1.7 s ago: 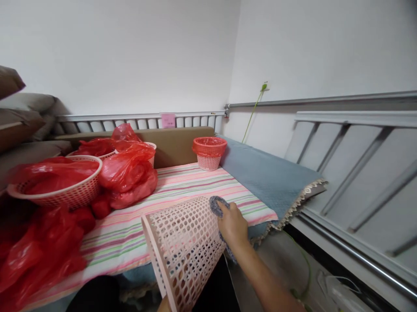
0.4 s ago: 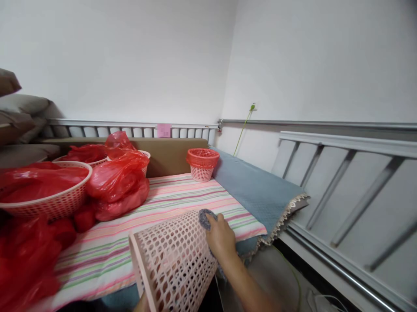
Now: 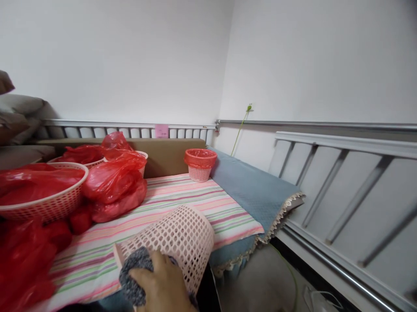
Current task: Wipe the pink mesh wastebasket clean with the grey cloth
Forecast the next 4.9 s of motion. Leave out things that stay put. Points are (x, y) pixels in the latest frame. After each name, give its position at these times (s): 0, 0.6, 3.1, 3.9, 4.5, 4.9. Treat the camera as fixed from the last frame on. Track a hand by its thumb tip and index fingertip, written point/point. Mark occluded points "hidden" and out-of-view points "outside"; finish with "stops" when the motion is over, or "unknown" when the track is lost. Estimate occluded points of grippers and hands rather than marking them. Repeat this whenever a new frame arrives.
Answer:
pink mesh wastebasket: hidden hidden (177, 251) (175, 271) (176, 254) (169, 269)
grey cloth: (136, 273) (207, 221) (153, 290) (206, 222) (164, 273) (189, 232)
right hand: outside/(129, 276) (214, 232)/(207, 217) (167, 306)/(153, 276) (209, 227)/(207, 216) (179, 290)/(162, 263) (199, 248)/(187, 232)

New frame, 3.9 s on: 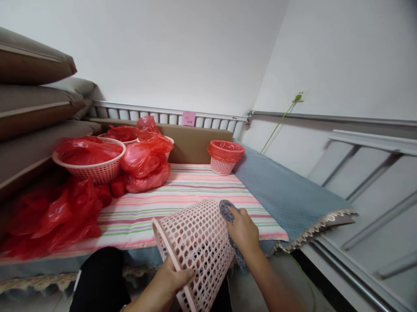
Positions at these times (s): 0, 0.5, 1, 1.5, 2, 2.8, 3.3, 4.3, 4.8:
pink mesh wastebasket: (197, 247) (199, 233) (191, 243) hidden hidden (187, 224) (188, 223) (190, 223) (184, 239)
grey cloth: (227, 212) (185, 246) (210, 217) (189, 236) (200, 221) (178, 254) (186, 248) (183, 236) (210, 214)
left hand: (197, 270)/(196, 236) (200, 276)/(198, 248) (201, 294)/(203, 254) unknown
right hand: (230, 218)/(228, 207) (198, 264)/(184, 237) (219, 235)/(208, 217) (197, 255)/(191, 228) (207, 235)/(201, 216) (182, 277)/(172, 246) (197, 271)/(183, 239) (194, 249)/(184, 226) (209, 226)/(207, 210)

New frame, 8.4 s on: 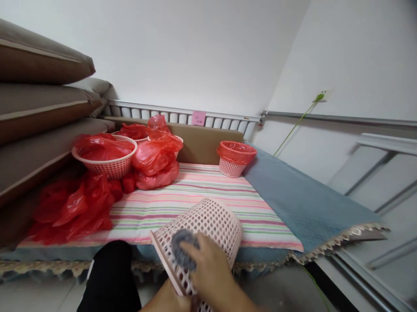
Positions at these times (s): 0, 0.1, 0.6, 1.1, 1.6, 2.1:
pink mesh wastebasket: (200, 232) (194, 247) (195, 250) (196, 238) (196, 247) (192, 233)
grey cloth: (184, 247) (200, 222) (213, 213) (189, 235) (207, 224) (203, 219)
left hand: (203, 297)/(204, 264) (203, 296)/(204, 260) (206, 305)/(209, 257) (209, 305)/(208, 258) outside/(222, 261) (206, 302)/(219, 266)
right hand: (195, 258)/(185, 238) (208, 234)/(199, 219) (219, 225)/(212, 210) (199, 247)/(189, 229) (212, 239)/(205, 221) (211, 234)/(200, 212)

